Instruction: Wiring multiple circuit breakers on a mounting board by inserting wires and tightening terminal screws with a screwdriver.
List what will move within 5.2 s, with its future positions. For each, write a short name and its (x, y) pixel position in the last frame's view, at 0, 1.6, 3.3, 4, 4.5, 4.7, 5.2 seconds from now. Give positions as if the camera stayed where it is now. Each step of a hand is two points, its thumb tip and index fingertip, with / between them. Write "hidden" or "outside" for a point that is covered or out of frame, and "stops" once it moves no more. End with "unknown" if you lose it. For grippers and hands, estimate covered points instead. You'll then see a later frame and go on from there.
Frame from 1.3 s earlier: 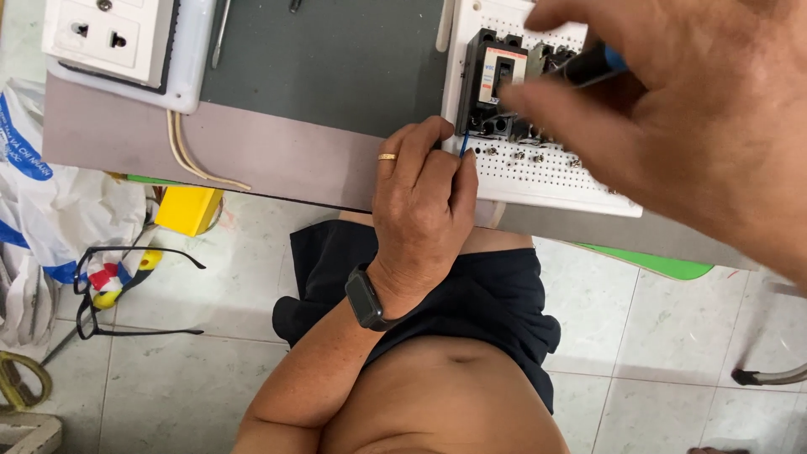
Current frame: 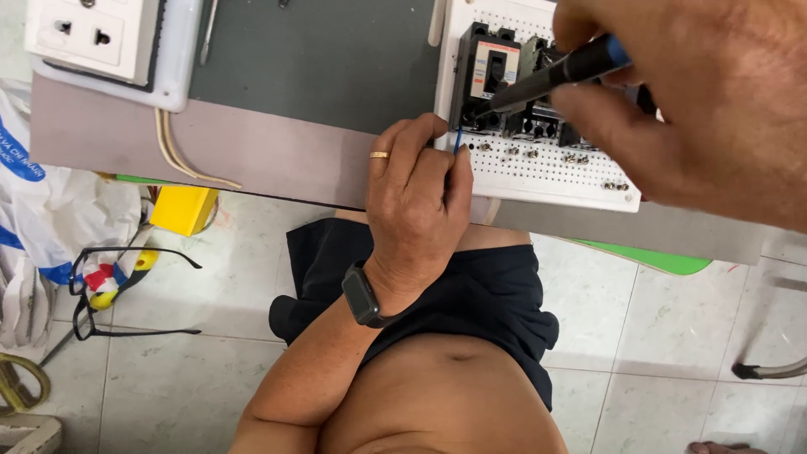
black screwdriver with blue cap: (550, 79) (533, 82) (696, 325) (656, 316) (656, 200) (653, 175) (659, 117)
short blue wire: (456, 148) (455, 148) (433, 176) stops
short blue wire: hidden hidden hidden (493, 203) (489, 214) (481, 210) (494, 221)
right hand: (571, 92)/(576, 58) (543, 85)/(558, 58) (758, 346)/(716, 348) (720, 308)/(674, 318) (743, 249)/(674, 235) (730, 205)/(693, 180) (702, 82)/(717, 72)

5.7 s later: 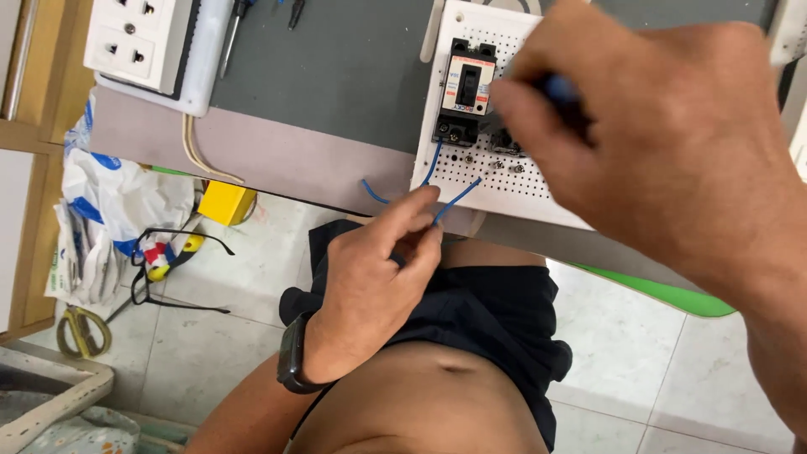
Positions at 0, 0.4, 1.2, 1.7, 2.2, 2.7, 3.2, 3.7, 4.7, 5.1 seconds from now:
black screwdriver with blue cap: (555, 91) (518, 74) (515, 124) (500, 128) (480, 122) (488, 122) (479, 125) (464, 125) (446, 127) (450, 130)
short blue wire: (435, 221) (432, 212) (421, 215) (431, 206) (424, 202) (418, 202) (414, 205) (415, 204) stops
left hand: (432, 234)/(431, 193) (431, 228)/(432, 208) (416, 214)/(409, 222) (426, 203)/(423, 203) (416, 198)/(408, 214) (412, 201)/(405, 215) (409, 201)/(401, 221) (407, 201)/(402, 218) (408, 200)/(399, 222) (409, 199)/(405, 213)
right hand: (523, 73)/(542, 92) (478, 63)/(481, 56) (525, 79)/(523, 58) (510, 95)/(488, 71) (489, 121)/(452, 49) (496, 119)/(464, 46) (493, 116)/(454, 43) (489, 110)/(435, 51) (455, 99)/(424, 71) (455, 130)/(418, 73)

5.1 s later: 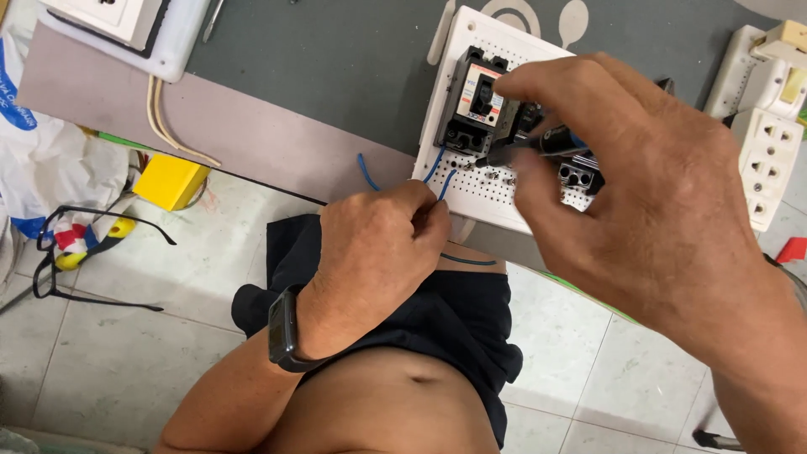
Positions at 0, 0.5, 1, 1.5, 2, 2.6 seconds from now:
black screwdriver with blue cap: (530, 149) (537, 149) (561, 142) (542, 152) (551, 156) (558, 153)
right hand: (529, 149)/(516, 85) (555, 150)/(514, 78) (575, 143)/(566, 56) (563, 155)/(541, 90) (561, 148)/(549, 93) (573, 133)/(563, 86)

